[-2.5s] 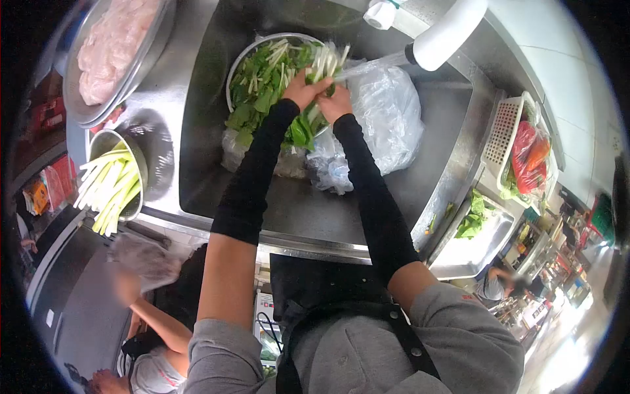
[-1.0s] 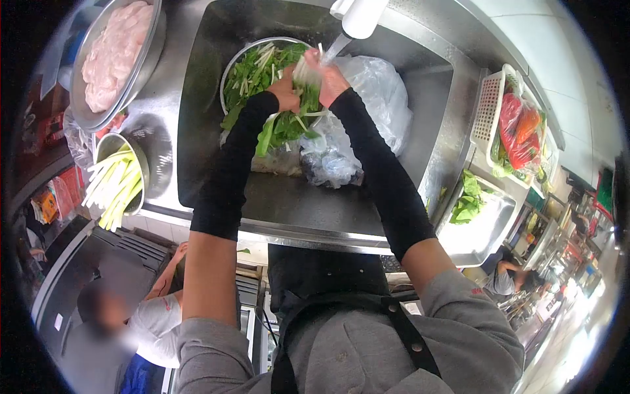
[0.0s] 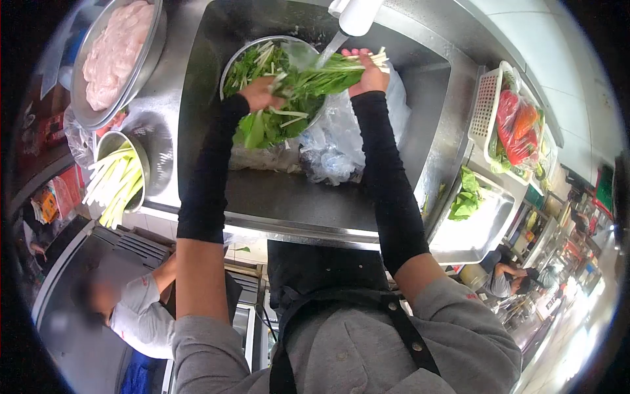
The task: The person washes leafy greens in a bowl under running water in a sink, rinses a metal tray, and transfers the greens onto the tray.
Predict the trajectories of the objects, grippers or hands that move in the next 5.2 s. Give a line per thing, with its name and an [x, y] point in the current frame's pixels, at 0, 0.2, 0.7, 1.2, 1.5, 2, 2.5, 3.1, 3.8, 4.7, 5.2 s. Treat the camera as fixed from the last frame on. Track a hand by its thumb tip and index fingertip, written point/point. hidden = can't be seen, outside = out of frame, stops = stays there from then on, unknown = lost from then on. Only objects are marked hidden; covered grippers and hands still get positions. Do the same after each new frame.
bunch of leafy greens: [335, 75] [320, 82] [305, 98] [306, 79] [350, 97] [416, 162] [460, 244] [454, 231] stops
bunch of leafy greens: hidden hidden hidden hidden hidden hidden hidden hidden [295, 100] [303, 96] [310, 100]
left hand: [283, 98]/[276, 80] [282, 76]/[276, 67] [319, 34]/[329, 49] [283, 66]/[292, 66] [295, 70]/[303, 71] [298, 77]/[289, 78] [291, 172]/[293, 162] [270, 114]/[265, 105] [290, 92]/[288, 79] [314, 71]/[308, 72] [327, 87]/[312, 78]
right hand: [360, 51]/[361, 51] [336, 59]/[336, 54] [306, 73]/[310, 59] [309, 59]/[323, 42] [365, 85]/[379, 75] [451, 171]/[464, 162] [486, 239]/[483, 232] [371, 154]/[376, 140] [287, 89]/[303, 80] [304, 83]/[306, 79] [331, 91]/[331, 90]

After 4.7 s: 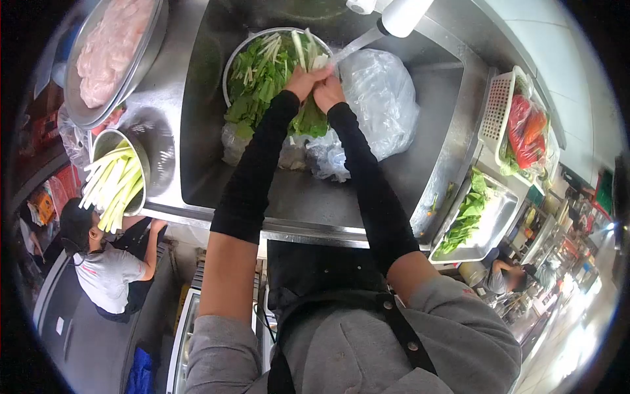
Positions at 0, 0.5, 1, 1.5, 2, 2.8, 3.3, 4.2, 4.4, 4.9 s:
bunch of leafy greens: [312, 91] [320, 94] [319, 102] [320, 101] [317, 98] [468, 245] [452, 239] stops
left hand: [326, 65]/[317, 66] [339, 82]/[322, 72] [323, 116]/[316, 75] [333, 107]/[310, 64] [336, 91]/[329, 63] [492, 258]/[506, 230] [349, 57]/[352, 51] [295, 63]/[274, 54] [302, 65]/[278, 55] [280, 86]/[272, 65]
right hand: [314, 77]/[316, 72] [344, 87]/[343, 85] [325, 65]/[332, 56] [329, 56]/[324, 47] [323, 63]/[325, 52] [488, 231]/[490, 225] [503, 217]/[513, 207] [300, 88]/[308, 83] [291, 97]/[313, 74] [288, 87]/[313, 77]

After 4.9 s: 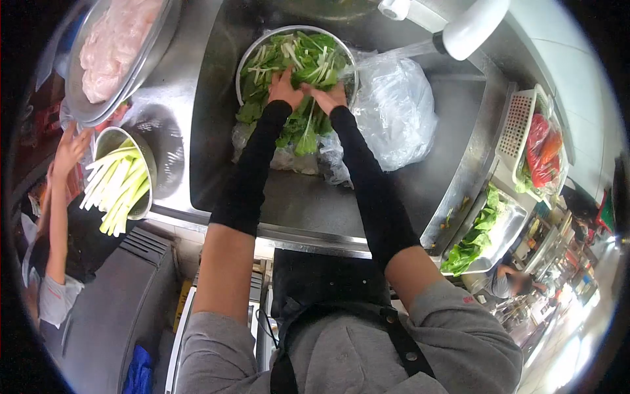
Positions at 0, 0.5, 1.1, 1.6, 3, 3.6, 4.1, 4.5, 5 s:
bunch of leafy greens: [309, 97] [329, 91] [323, 99] [327, 89] [348, 89] [333, 88] [361, 89] [374, 103] [440, 169]
left hand: [298, 88]/[290, 65] [327, 101]/[323, 76] [320, 85]/[308, 79] [352, 68]/[299, 64] [361, 89]/[359, 40] [337, 89]/[338, 61] [382, 89]/[390, 57] [418, 129]/[418, 77] [504, 246]/[525, 199]
right hand: [307, 89]/[332, 80] [335, 86]/[337, 79] [327, 88]/[340, 92] [336, 93]/[338, 86] [360, 76]/[356, 65] [335, 82]/[332, 81] [388, 84]/[385, 71] [415, 120]/[415, 98] [496, 237]/[511, 204]

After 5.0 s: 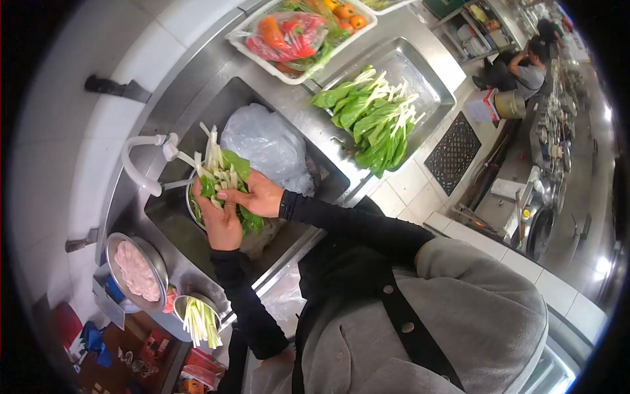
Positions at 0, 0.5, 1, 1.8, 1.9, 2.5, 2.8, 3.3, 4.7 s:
bunch of leafy greens: [226, 187] [412, 75] [389, 74] [394, 78] [394, 82] [384, 73] stops
left hand: [231, 188]/[204, 171] [429, 57]/[425, 36] [410, 61]/[405, 43] [411, 66]/[398, 43] [415, 62]/[400, 38] [183, 179]/[181, 173] [205, 187]/[205, 185] [238, 211]/[230, 208] [221, 185]/[222, 192]
right hand: [224, 195]/[218, 171] [438, 55]/[423, 56] [419, 59]/[410, 74] [408, 39]/[404, 32] [406, 42]/[404, 32] [410, 40]/[406, 25] [254, 178]/[245, 172] [251, 198]/[247, 197] [220, 190]/[227, 172]

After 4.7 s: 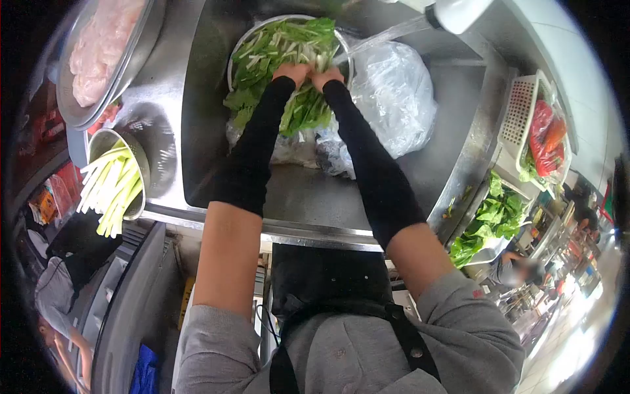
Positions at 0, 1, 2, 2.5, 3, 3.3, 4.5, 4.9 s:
bunch of leafy greens: [307, 87] [324, 74] [338, 78] [333, 72] [325, 71] [346, 81] [476, 227] [491, 236]
left hand: [314, 67]/[294, 69] [364, 54]/[326, 41] [370, 92]/[352, 48] [376, 83]/[357, 25] [370, 78]/[354, 31] [381, 117]/[378, 82] [511, 275]/[530, 267] [520, 313]/[534, 298]
right hand: [307, 70]/[331, 66] [349, 60]/[344, 47] [367, 33]/[366, 30] [363, 28]/[372, 10] [370, 32]/[361, 24] [396, 82]/[385, 71] [505, 256]/[499, 249] [525, 254]/[529, 248]

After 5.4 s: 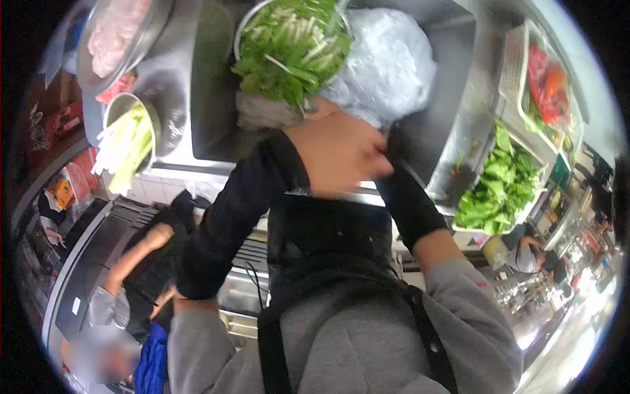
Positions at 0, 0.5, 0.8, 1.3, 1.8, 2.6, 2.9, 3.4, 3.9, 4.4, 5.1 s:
bunch of leafy greens: hidden [298, 48] [300, 49] [316, 33] [314, 34] [319, 34] [324, 26] [326, 28] [318, 23] [323, 39] [305, 28]
left hand: [374, 162]/[368, 149] [264, 37]/[261, 23] [298, 42]/[278, 28] [315, 29]/[300, 29] [324, 27]/[311, 27] [325, 17]/[308, 14] [331, 30]/[320, 11] [343, 18]/[309, 7] [337, 19]/[309, 3] [337, 42]/[327, 19] [314, 10]/outside
right hand: [307, 112]/[311, 111] [300, 86]/[310, 63] [294, 47]/[322, 51] [320, 38]/[339, 34] [313, 43]/[327, 31] [329, 29]/[337, 24] [331, 30]/[326, 22] [340, 20]/[339, 15] [339, 20]/[330, 10] outside [332, 22]/[344, 2]

